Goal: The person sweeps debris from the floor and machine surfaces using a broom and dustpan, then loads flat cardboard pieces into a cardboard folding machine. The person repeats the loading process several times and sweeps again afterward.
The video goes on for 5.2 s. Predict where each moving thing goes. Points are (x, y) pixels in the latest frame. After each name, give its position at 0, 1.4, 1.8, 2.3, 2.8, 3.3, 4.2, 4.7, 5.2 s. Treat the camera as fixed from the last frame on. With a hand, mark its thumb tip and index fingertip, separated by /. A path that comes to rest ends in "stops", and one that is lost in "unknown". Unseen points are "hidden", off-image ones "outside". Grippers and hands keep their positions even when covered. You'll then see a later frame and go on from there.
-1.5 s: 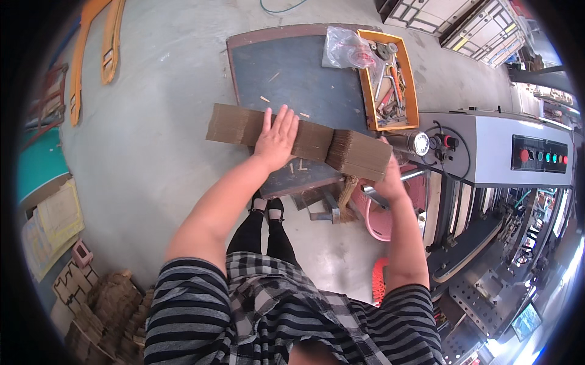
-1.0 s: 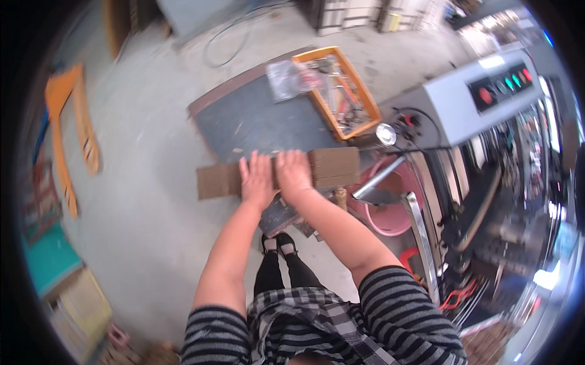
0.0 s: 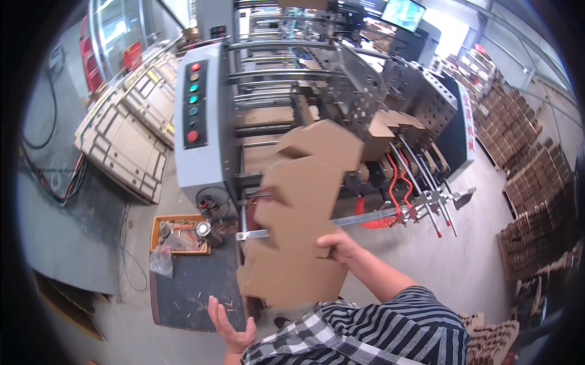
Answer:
stack of flat brown cardboard blanks: (300, 214) (390, 131) (387, 130) (378, 127) (372, 122) (377, 122) (381, 116) stops
left hand: (251, 320)/(223, 305) (347, 225)/(337, 193) (350, 224)/(340, 195) (345, 228)/(337, 196) (342, 230)/(333, 199) (346, 232)/(336, 205) (340, 235)/(334, 210) (340, 236)/(332, 212) (334, 239)/(327, 219)
right hand: (320, 243)/(308, 229) (404, 126)/(400, 129) (401, 121)/(397, 124) (391, 118)/(388, 120) (386, 115)/(381, 122) (391, 113)/(388, 120) (390, 115)/(386, 123) (393, 116)/(385, 119) (393, 120)/(391, 124)

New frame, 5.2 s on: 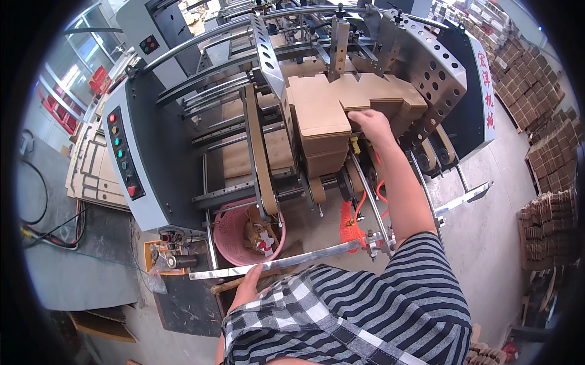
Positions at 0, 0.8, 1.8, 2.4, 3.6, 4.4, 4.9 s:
left hand: (270, 289)/(262, 267) (271, 290)/(264, 268) (274, 287)/(271, 268) (279, 286)/(276, 267) stops
right hand: (353, 117)/(354, 121) (373, 133)/(375, 136) (400, 133)/(401, 133) (404, 120)/(408, 122) (377, 126)/(380, 128) (329, 156)/(333, 158) (355, 127)/(359, 129)

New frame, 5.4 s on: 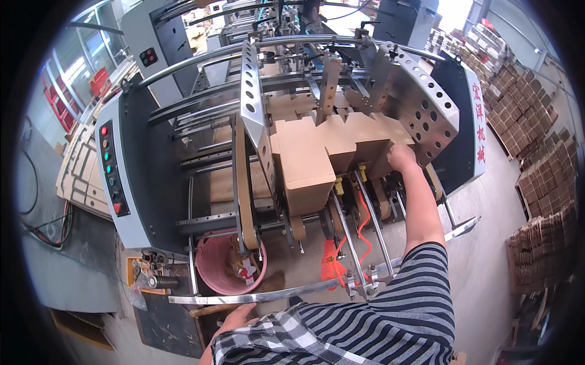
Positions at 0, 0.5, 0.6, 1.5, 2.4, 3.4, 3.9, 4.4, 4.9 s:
straw hand broom: (216, 309) (216, 309) (216, 309) (229, 304) (266, 328) (195, 356) (177, 348) (195, 353) outside
long-handled metal dustpan: hidden (242, 319) (242, 319) (242, 319) (265, 347) outside (254, 352) (262, 354) (246, 345)
left hand: (258, 321)/(254, 304) (260, 341)/(254, 334) (260, 349)/(256, 346) (234, 338)/(222, 335) outside outside outside outside outside
right hand: (391, 155)/(393, 156) (395, 141)/(401, 143) (407, 122)/(404, 122) (223, 296)/(227, 303) (289, 333)/(288, 328) (209, 364)/(203, 356) (186, 355)/(179, 344) (204, 361)/(201, 349) outside

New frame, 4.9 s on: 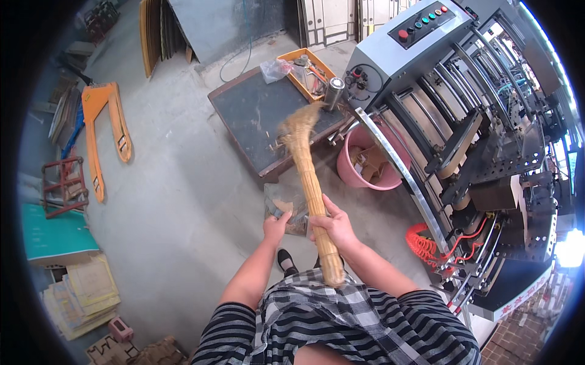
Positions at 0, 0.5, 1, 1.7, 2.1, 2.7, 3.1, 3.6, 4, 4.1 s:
straw hand broom: (311, 185) (268, 184) (326, 211) (341, 187) (343, 218) (342, 173) (342, 191) (243, 156) (201, 108) (202, 89)
long-handled metal dustpan: (286, 206) (277, 212) (282, 209) (288, 215) (274, 226) (263, 233) (244, 231) (178, 202) (147, 161) (146, 141)
left hand: (289, 213)/(286, 219) (297, 213)/(298, 216) (302, 214)/(300, 219) (288, 233)/(288, 238) (273, 245)/(274, 248) (260, 252)/(261, 254) (229, 251)/(231, 253) (170, 219)/(175, 223) (138, 176)/(140, 183) (133, 154)/(134, 161)
right hand: (313, 221)/(324, 195) (285, 210)/(282, 185) (371, 247)/(363, 223) (360, 213)/(355, 197) (381, 263)/(376, 238) (352, 178)/(345, 183) (370, 196)/(358, 202) (283, 168)/(277, 163) (205, 121)/(214, 112) (200, 100)/(210, 95)

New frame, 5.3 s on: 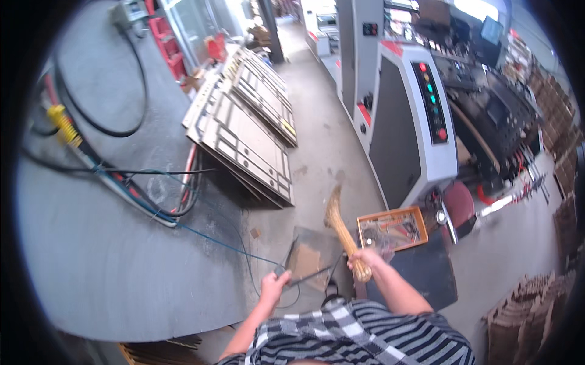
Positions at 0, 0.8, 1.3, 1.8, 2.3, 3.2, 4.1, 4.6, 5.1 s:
straw hand broom: (344, 234) (360, 211) (331, 153) (333, 138) (339, 157) (331, 120) (317, 101) (324, 98) (316, 119)
long-handled metal dustpan: (311, 259) (310, 155) (301, 143) (302, 147) (294, 137) (302, 118) (296, 114) (296, 108) (293, 106)
left hand: (289, 273)/(288, 279) (293, 161)/(291, 163) (288, 152)/(286, 153) (288, 153)/(287, 156) (277, 143)/(278, 145) (291, 123)/(291, 126) (294, 114)/(294, 115) (292, 106)/(292, 107) (290, 103)/(289, 104)
right hand: (350, 258)/(349, 258) (352, 208)/(353, 210) (324, 159)/(326, 161) (328, 140)/(329, 143) (354, 168)/(356, 169) (349, 120)/(351, 121) (314, 104)/(316, 105) (322, 99)/(323, 101) (335, 112)/(338, 114)

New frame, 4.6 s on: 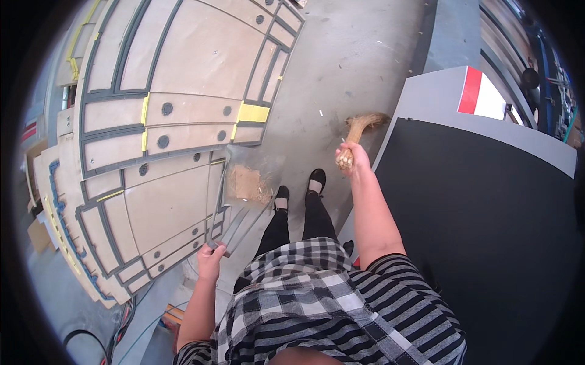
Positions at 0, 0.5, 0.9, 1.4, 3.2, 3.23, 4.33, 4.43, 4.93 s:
straw hand broom: (354, 137) (299, 180) (357, 105) (351, 154) (394, 31) (393, 31) (420, 1) outside outside
long-handled metal dustpan: (250, 181) (243, 182) (260, 152) (287, 66) (301, 20) (300, 19) (330, 0) outside outside
left hand: (222, 248)/(223, 247) (216, 249)/(216, 249) (228, 222)/(227, 221) (239, 121)/(238, 125) (254, 50)/(255, 55) (251, 48)/(252, 54) (291, 4)/(291, 9) outside/(298, 3) outside
right hand: (342, 144)/(343, 145) (336, 210)/(342, 204) (391, 144)/(394, 139) (336, 184)/(336, 186) (396, 62)/(397, 61) (398, 67)/(399, 67) (453, 28)/(452, 27) (448, 24)/(448, 25) (423, 3)/(422, 6)

